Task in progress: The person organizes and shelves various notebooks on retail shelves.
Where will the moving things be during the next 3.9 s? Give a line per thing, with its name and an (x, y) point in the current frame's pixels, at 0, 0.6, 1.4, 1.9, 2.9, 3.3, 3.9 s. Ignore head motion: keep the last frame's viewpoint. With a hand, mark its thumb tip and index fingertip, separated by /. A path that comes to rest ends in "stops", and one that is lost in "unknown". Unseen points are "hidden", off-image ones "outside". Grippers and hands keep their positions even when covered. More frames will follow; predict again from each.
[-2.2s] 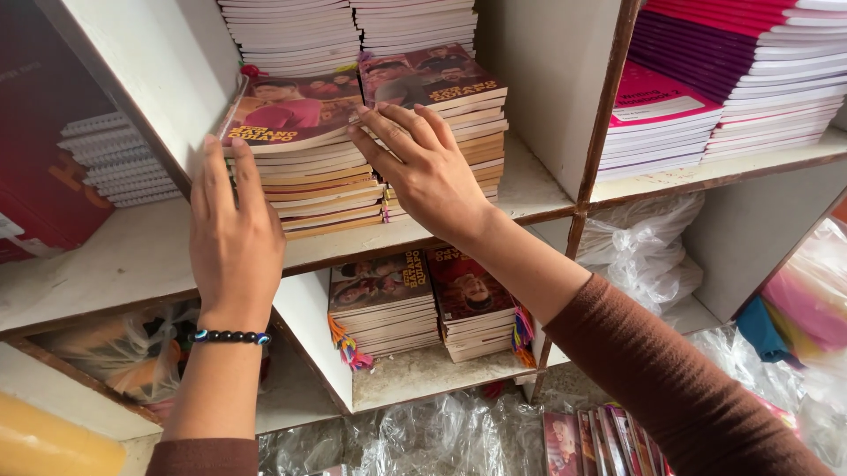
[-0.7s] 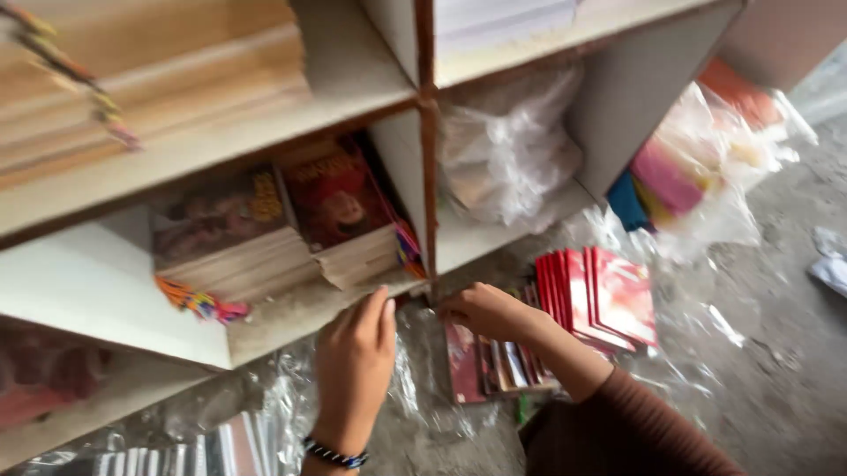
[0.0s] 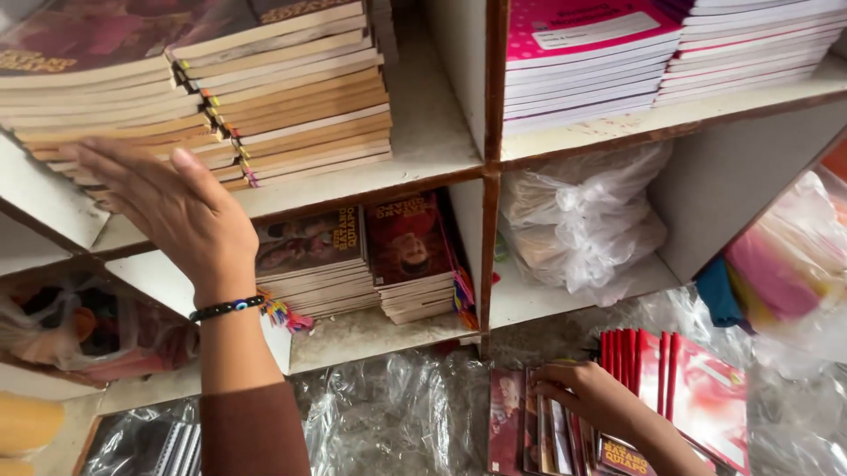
Batang Quiapo notebook with green yarn binding: (506, 420) (506, 420) (496, 414) (518, 397) (507, 372) (437, 386) (205, 29)
left hand: (178, 155)/(87, 154) (314, 243)/(298, 251) (501, 438)/(490, 451) (516, 417)/(510, 419) (537, 468)/(494, 396) (431, 466)/(438, 445) (149, 142)/(82, 104)
right hand: (539, 389)/(532, 376) (564, 388)/(549, 373) (599, 407)/(594, 396) (590, 403)/(580, 387) (540, 385)/(522, 356) (539, 406)/(534, 284) (390, 132)/(398, 49)

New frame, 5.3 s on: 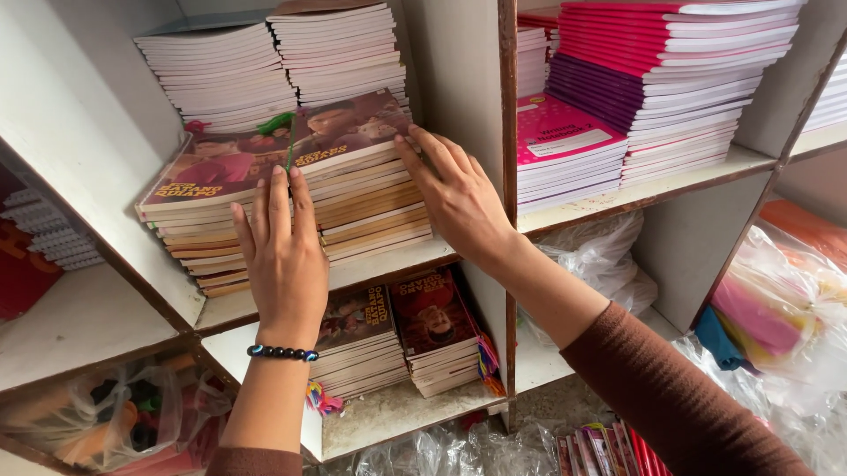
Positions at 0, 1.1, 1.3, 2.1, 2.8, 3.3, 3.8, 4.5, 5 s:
Batang Quiapo notebook with green yarn binding: (348, 130) hidden hidden hidden hidden hidden hidden (322, 137) (322, 137)
Batang Quiapo notebook with pink-shirt cover and black yarn: hidden hidden hidden outside (585, 448) (517, 421) (388, 368) (193, 226) (153, 201)
left hand: (298, 226)/(294, 172) (444, 346)/(432, 320) (505, 408)/(497, 394) outside (579, 452)/(573, 448) outside/(528, 406) outside (165, 326)/(161, 312) (104, 275)/(82, 235)
right hand: (434, 188)/(401, 136) (504, 352)/(505, 341) (566, 394)/(569, 384) (631, 466)/(605, 444) (611, 441)/(584, 415) (572, 435)/(554, 417) (494, 400)/(472, 367) (288, 269)/(280, 217) (259, 198)/(242, 188)

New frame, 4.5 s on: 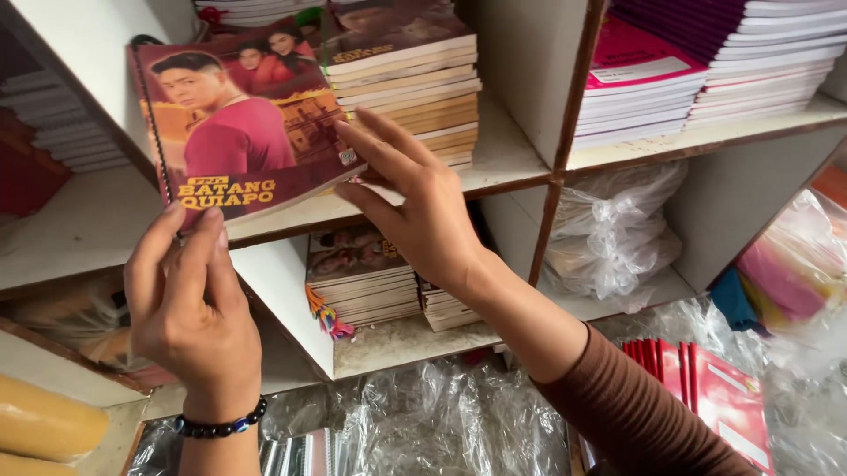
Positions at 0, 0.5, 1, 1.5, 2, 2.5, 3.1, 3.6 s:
Batang Quiapo notebook with pink-shirt cover and black yarn: (245, 122) (189, 85) (228, 62) (230, 54) (234, 57) (236, 54) hidden hidden
left hand: (214, 232)/(210, 216) (148, 168)/(124, 117) (212, 169)/(170, 105) (197, 169)/(174, 90) (202, 156)/(178, 90) (208, 159)/(173, 93) (532, 377)/(520, 350) (587, 434)/(585, 440)
right hand: (345, 184)/(341, 121) (322, 94)/(306, 78) (355, 116)/(306, 71) (351, 119)/(301, 77) (354, 118)/(302, 80) (350, 130)/(297, 81) (575, 375)/(578, 367) (670, 430)/(664, 426)

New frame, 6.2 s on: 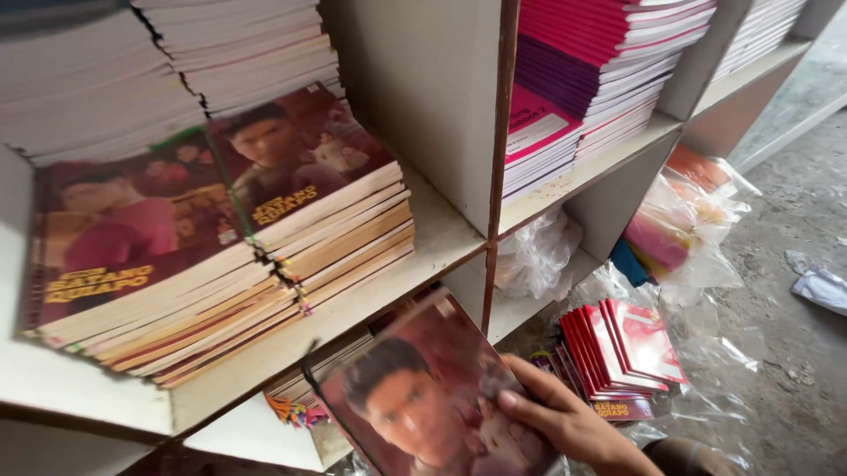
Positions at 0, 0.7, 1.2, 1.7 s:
Batang Quiapo notebook with portrait cover and black yarn: (430, 397) (177, 267) (133, 238) (144, 212)
right hand: (509, 397)/(498, 364) (323, 314)/(303, 282) (258, 269)/(241, 248) (280, 261)/(235, 235)

